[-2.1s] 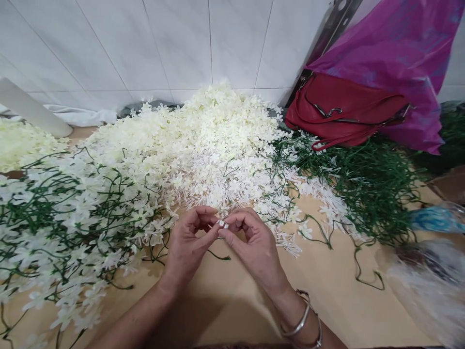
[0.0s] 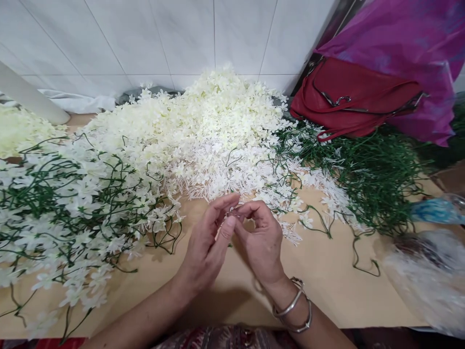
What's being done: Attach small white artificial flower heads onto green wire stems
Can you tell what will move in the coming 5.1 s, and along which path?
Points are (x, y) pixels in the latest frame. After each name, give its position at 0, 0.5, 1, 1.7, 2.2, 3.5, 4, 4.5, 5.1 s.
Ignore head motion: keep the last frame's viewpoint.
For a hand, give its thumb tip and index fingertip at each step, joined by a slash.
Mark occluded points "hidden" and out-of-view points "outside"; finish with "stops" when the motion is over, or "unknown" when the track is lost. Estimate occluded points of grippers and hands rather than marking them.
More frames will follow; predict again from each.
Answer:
green forked wire stem: (230, 244) (230, 244) (230, 244) (214, 213) (225, 205) (221, 236) stops
small white flower head: (231, 212) (230, 205) (252, 200) (250, 200) (251, 201) (227, 217) (222, 220) (227, 221) (230, 221)
left hand: (233, 217)/(237, 196) (220, 218)/(229, 195) (224, 228)/(230, 225) (209, 197)/(214, 190) (215, 191)/(223, 189) (222, 220)/(224, 221) (222, 220)/(222, 229) (223, 221)/(226, 223) (224, 221)/(225, 225)
right hand: (231, 215)/(238, 216) (235, 208)/(236, 212) (250, 200)/(255, 203) (251, 199)/(250, 203) (252, 197)/(253, 201) (227, 216)/(229, 218) (223, 216)/(227, 221) (227, 217)/(231, 219) (229, 218)/(231, 218)

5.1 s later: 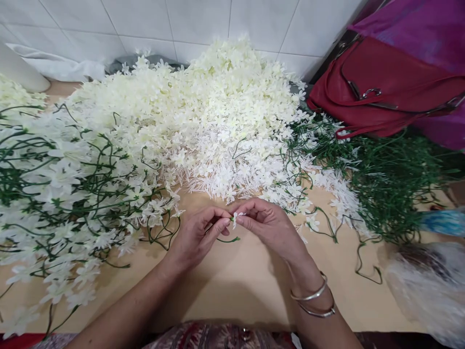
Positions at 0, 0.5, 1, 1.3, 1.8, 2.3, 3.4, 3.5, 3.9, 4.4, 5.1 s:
green forked wire stem: (225, 240) (224, 240) (226, 243) (225, 249) (235, 263) (238, 257) stops
small white flower head: (235, 220) (231, 223) (231, 218) (229, 219) (245, 246) stops
small white flower head: hidden hidden hidden hidden hidden (254, 211) (259, 207) (261, 206) (258, 196) (255, 201) (253, 198)
left hand: (228, 220)/(229, 223) (227, 221)/(228, 226) (226, 218)/(227, 221) (224, 218)/(223, 219) (233, 242)/(241, 243) (240, 218)/(247, 214) (256, 208)/(260, 208) (255, 205)/(260, 207) (243, 196)/(252, 197) (252, 199)/(251, 198) (256, 202)/(252, 186)
right hand: (236, 219)/(237, 219) (232, 218)/(235, 223) (232, 214)/(234, 212) (263, 201)/(260, 202) (254, 205)/(245, 207) (276, 192)/(272, 197) (281, 195)/(276, 196) (280, 195)/(276, 195) (272, 199)/(265, 199) (259, 203)/(254, 205) (256, 201)/(250, 188)

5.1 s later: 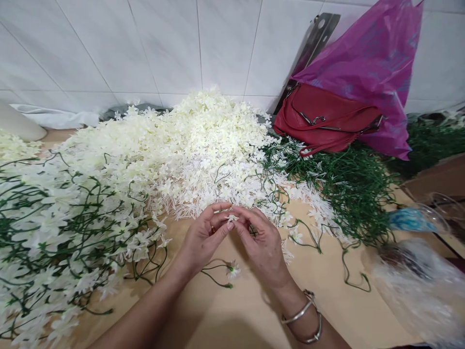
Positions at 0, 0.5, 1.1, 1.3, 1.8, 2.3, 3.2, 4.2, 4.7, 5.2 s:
green forked wire stem: (214, 272) (214, 272) (214, 272) (224, 269) (213, 263) (214, 259) (212, 262) (208, 258) hidden hidden
small white flower head: (234, 270) (234, 270) (234, 270) (234, 261) (229, 267) (230, 257) (228, 263) (228, 255) hidden hidden
small white flower head: (232, 219) (237, 218) (256, 215) (258, 213) (238, 228) (226, 244) (222, 243) (216, 235) hidden hidden
left hand: (235, 223)/(232, 208) (231, 224)/(231, 217) (228, 248)/(228, 248) (224, 284)/(225, 281) (217, 244)/(226, 247) (215, 241)/(220, 253) (216, 244)/(218, 258) (209, 239)/(213, 254) unknown
right hand: (236, 222)/(230, 210) (240, 218)/(239, 220) (254, 215)/(259, 215) (256, 215)/(262, 215) (236, 227)/(239, 224) (224, 240)/(226, 241) (219, 240)/(222, 243) (233, 226)/(230, 220) (228, 230)/(228, 227) (224, 234)/(224, 232)

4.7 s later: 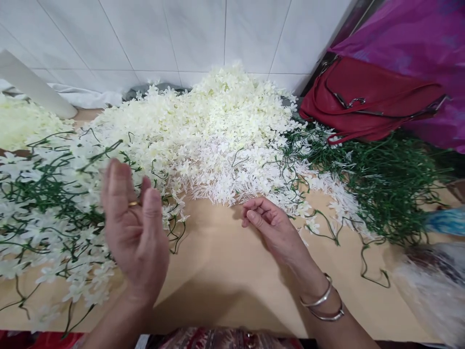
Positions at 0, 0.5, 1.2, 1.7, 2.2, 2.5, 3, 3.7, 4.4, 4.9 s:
green forked wire stem: (237, 157) (237, 157) (234, 154) (238, 217) (247, 248) (244, 253) stops
right hand: (245, 211)/(244, 208) (241, 214)/(240, 212) (239, 220)/(239, 217) (248, 202)/(245, 195) (257, 194)/(259, 198) (257, 195)/(254, 195) (242, 207)/(245, 212) (232, 212)/(237, 217) (231, 205)/(234, 211) (229, 204)/(232, 204)

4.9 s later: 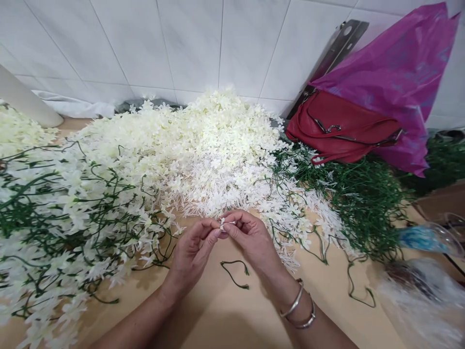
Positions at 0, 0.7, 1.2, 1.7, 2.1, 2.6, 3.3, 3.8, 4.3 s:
small white flower head: (223, 225) (247, 215) (242, 217) (242, 227) (241, 229) (222, 235) (222, 233) (228, 237) (244, 223)
left hand: (218, 231)/(221, 231) (227, 238)/(228, 234) (234, 257)/(237, 253) (245, 270)/(247, 272) (237, 259)/(239, 251) (220, 236)/(217, 237) (220, 237)/(221, 239) (221, 245)/(225, 246) (227, 255)/(232, 251)
right hand: (222, 225)/(225, 224) (250, 210)/(256, 211) (242, 221)/(244, 217) (245, 233)/(250, 221) (242, 238)/(246, 224) (227, 236)/(230, 239) (225, 237)/(225, 243) (231, 236)/(230, 235) (244, 225)/(248, 229)

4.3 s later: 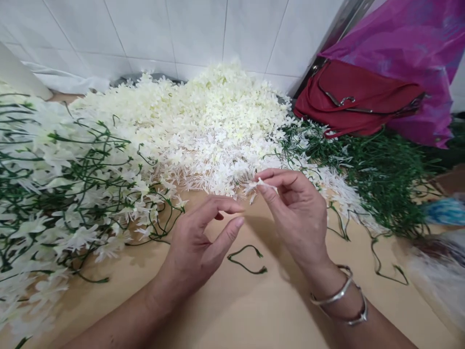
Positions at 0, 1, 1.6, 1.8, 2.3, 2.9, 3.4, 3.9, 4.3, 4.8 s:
green forked wire stem: (246, 259) (247, 262) (234, 226) (234, 225) (234, 224) (232, 225) (227, 223) (229, 216) (226, 221) (226, 222)
small white flower head: (258, 185) (258, 187) (249, 198) (246, 202) (245, 202) (240, 205) (232, 208) stops
left hand: (239, 222)/(245, 216) (246, 238)/(244, 245) (230, 206)/(231, 206) (231, 210)/(233, 211) (228, 210)/(231, 212) (228, 211)/(231, 213) (225, 212)/(226, 222) (227, 211)/(229, 213) (230, 210)/(230, 208) (226, 211)/(228, 216)
right hand: (258, 187)/(265, 188) (255, 185)/(260, 185) (245, 198)/(250, 196) (243, 204)/(249, 201) (242, 206)/(248, 204) (237, 210)/(244, 204) (228, 211)/(237, 211) (229, 211)/(236, 207) (232, 208)/(236, 208) (225, 207)/(232, 209)

